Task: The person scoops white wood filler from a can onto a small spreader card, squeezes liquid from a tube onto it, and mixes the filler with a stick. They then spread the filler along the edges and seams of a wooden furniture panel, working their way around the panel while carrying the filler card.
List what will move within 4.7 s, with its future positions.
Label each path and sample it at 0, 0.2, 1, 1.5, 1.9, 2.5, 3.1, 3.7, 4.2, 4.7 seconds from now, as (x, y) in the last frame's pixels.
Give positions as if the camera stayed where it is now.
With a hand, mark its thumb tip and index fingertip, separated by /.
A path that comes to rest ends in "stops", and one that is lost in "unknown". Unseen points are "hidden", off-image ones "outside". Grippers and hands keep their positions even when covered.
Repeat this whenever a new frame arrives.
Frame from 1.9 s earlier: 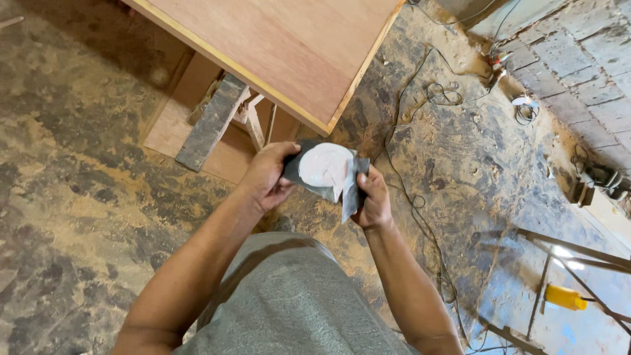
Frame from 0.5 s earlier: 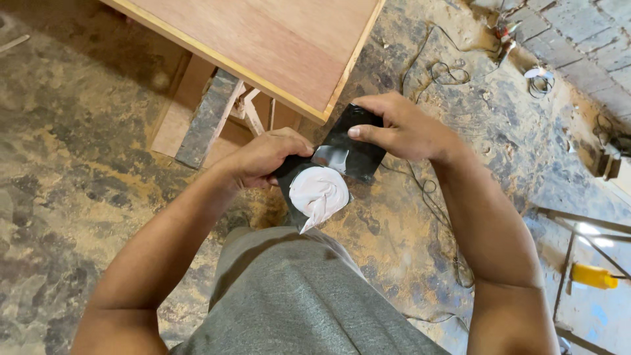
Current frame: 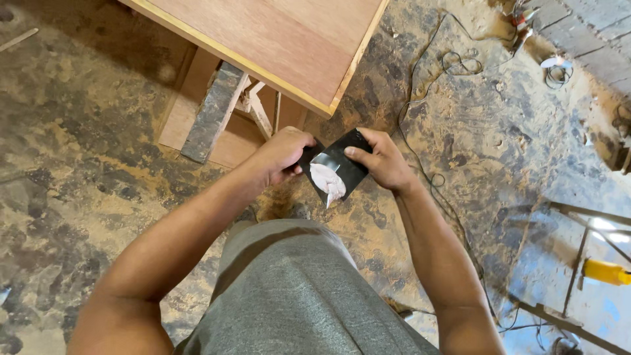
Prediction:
dark square metal spreader card: (317, 172) (323, 128) (411, 142) (395, 130) (365, 124) (353, 133) (356, 125) (347, 165) (328, 180) (332, 142)
black rectangular scraper card: (342, 163) (351, 176) (474, 175) (437, 166) (464, 167) (379, 178) (406, 160) (405, 129) (353, 154) (436, 181)
left hand: (314, 141)/(316, 153) (303, 107)/(308, 115) (377, 133)/(398, 118) (366, 121)/(383, 110) (337, 108)/(357, 101) (332, 115)/(346, 116) (328, 119)/(341, 107) (337, 120)/(340, 138) (326, 146)/(321, 157) (313, 118)/(315, 125)
right hand: (346, 151)/(344, 151) (359, 168)/(355, 165) (481, 213)/(496, 196) (436, 181)/(445, 174) (475, 160)/(480, 148) (395, 146)/(398, 156) (408, 176)/(412, 170) (416, 122)/(413, 116) (354, 146)/(350, 142) (443, 171)/(441, 162)

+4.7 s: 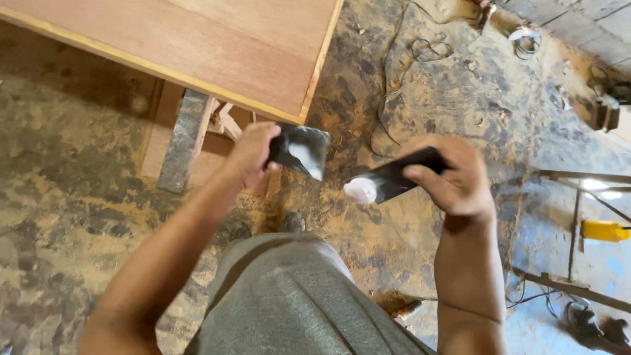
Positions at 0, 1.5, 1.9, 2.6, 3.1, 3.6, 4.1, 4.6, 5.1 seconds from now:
dark square metal spreader card: (300, 150) (319, 176) (299, 125) (364, 138) (335, 173) (320, 187) (352, 170) (377, 153) (338, 152)
black rectangular scraper card: (394, 177) (359, 159) (361, 172) (406, 160) (422, 145) (350, 170) (449, 177) (421, 190) (424, 179)
left hand: (276, 130)/(280, 136) (310, 143)/(311, 154) (271, 111)/(278, 115) (328, 127)/(346, 122) (323, 130)/(331, 148) (313, 154)/(312, 169) (327, 139)/(344, 146) (342, 139)/(363, 125) (314, 132)/(335, 126)
right hand: (399, 166)/(397, 157) (363, 147)/(358, 147) (370, 163)/(360, 159) (406, 183)/(413, 177) (426, 137)/(423, 133) (350, 158)/(348, 159) (471, 166)/(468, 154) (418, 203)/(426, 195) (432, 186)/(430, 183)

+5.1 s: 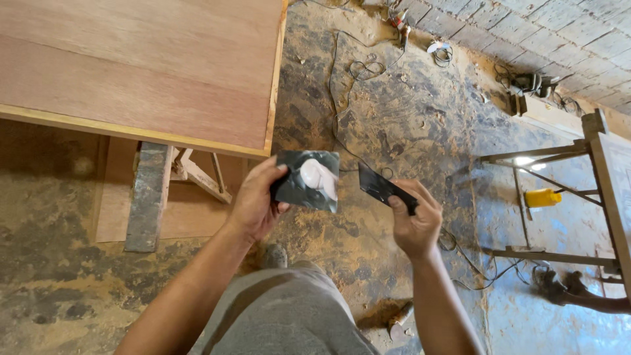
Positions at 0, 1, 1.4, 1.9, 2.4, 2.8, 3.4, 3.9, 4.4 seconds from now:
dark square metal spreader card: (307, 179) (318, 152) (290, 111) (254, 87) (263, 132) (252, 139) (255, 197) (271, 185) (274, 179)
black rectangular scraper card: (385, 188) (327, 134) (328, 91) (299, 81) (291, 82) (284, 110) (256, 145) (257, 146) (259, 135)
left hand: (281, 165)/(299, 157) (300, 156)/(306, 152) (269, 117)/(279, 114) (240, 100)/(245, 94) (248, 146)/(251, 141) (237, 153)/(244, 151) (247, 214)/(238, 206) (260, 199)/(252, 190) (263, 191)/(256, 182)
right hand: (394, 193)/(391, 191) (334, 123)/(319, 136) (337, 81)/(340, 99) (306, 81)/(310, 79) (298, 70)/(295, 73) (288, 95)/(285, 107) (256, 142)/(251, 146) (258, 141)/(251, 150) (260, 131)/(252, 140)

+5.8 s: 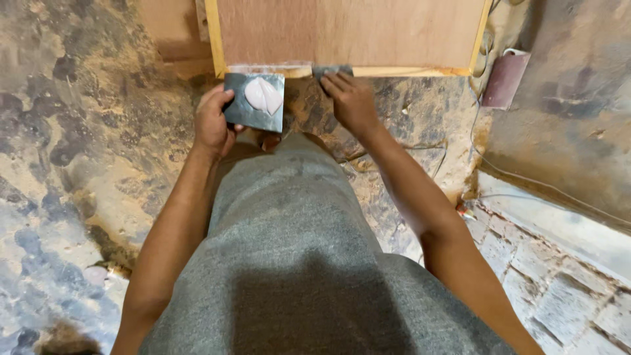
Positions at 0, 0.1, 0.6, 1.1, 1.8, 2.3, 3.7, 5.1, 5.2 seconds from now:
dark square metal spreader card: (254, 102) (257, 99) (270, 85) (288, 74) (268, 13) (260, 71) (342, 69) (392, 70) (395, 68)
black rectangular scraper card: (332, 76) (330, 74) (346, 75) (337, 81) (354, 60) (355, 69) (412, 65) (461, 59) (468, 63)
left hand: (230, 81)/(244, 77) (234, 82)/(248, 75) (246, 66)/(256, 56) (271, 49)/(285, 42) outside (239, 54)/(252, 45) (330, 47)/(341, 40) (384, 49)/(394, 47) (388, 47)/(396, 44)
right hand: (336, 81)/(320, 67) (340, 78)/(323, 64) (349, 83)/(331, 68) (353, 87)/(341, 81) (358, 61)/(347, 57) (361, 65)/(344, 58) (421, 69)/(406, 55) (466, 70)/(458, 58) (468, 70)/(461, 58)

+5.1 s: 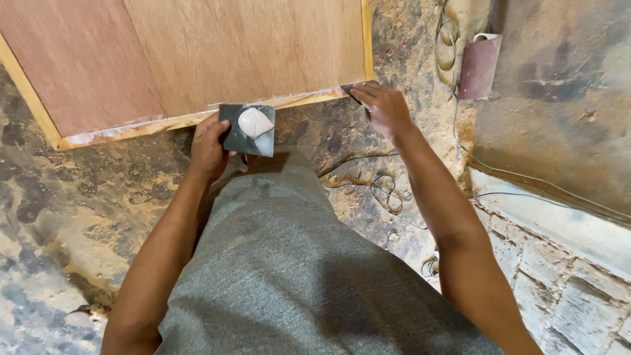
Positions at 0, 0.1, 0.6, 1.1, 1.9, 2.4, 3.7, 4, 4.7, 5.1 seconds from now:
dark square metal spreader card: (247, 129) (249, 128) (295, 80) (294, 78) (169, 101) (139, 107) (89, 128) (71, 135) (77, 127) (56, 118)
black rectangular scraper card: (353, 92) (357, 96) (345, 96) (330, 117) (331, 79) (267, 112) (176, 95) (158, 103) (139, 123) (153, 136)
left hand: (228, 112)/(244, 105) (230, 109)/(245, 102) (277, 69)/(290, 65) (275, 70)/(289, 60) (138, 96)/(148, 79) (108, 106)/(116, 85) (58, 130)/(63, 106) (42, 141)/(47, 118) (47, 123)/(58, 105) (32, 109)/(43, 96)
right hand: (361, 101)/(348, 91) (360, 103)/(346, 93) (349, 108)/(353, 87) (339, 125)/(327, 104) (313, 83)/(300, 68) (273, 112)/(248, 101) (181, 111)/(161, 96) (178, 121)/(147, 104) (168, 127)/(144, 123) (166, 132)/(148, 135)

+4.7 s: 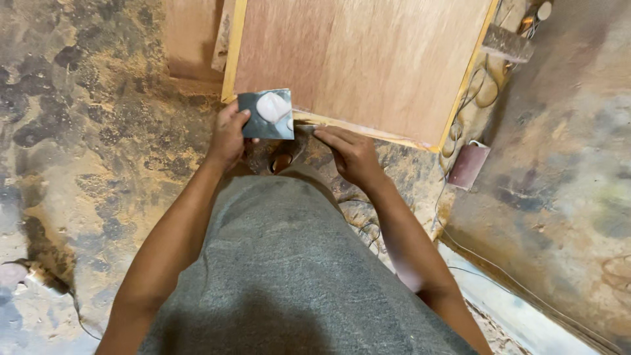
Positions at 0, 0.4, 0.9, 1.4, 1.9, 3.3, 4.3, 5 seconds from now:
dark square metal spreader card: (266, 114) (256, 102) (246, 116) (248, 116) (247, 116) (153, 131) (194, 62) (138, 36)
black rectangular scraper card: (313, 130) (304, 140) (299, 141) (305, 127) (317, 117) (237, 95) (249, 102) (243, 97)
left hand: (251, 103)/(262, 94) (246, 90)/(258, 84) (234, 105)/(246, 98) (237, 103)/(250, 97) (236, 101)/(248, 97) (130, 135)/(127, 119) (172, 58)/(183, 43) (115, 19)/(132, 15)
right hand: (330, 141)/(319, 132) (315, 141)/(300, 138) (309, 141)/(297, 126) (310, 133)/(299, 117) (324, 129)/(313, 116) (239, 113)/(215, 97) (261, 98)/(252, 82) (248, 104)/(238, 91)

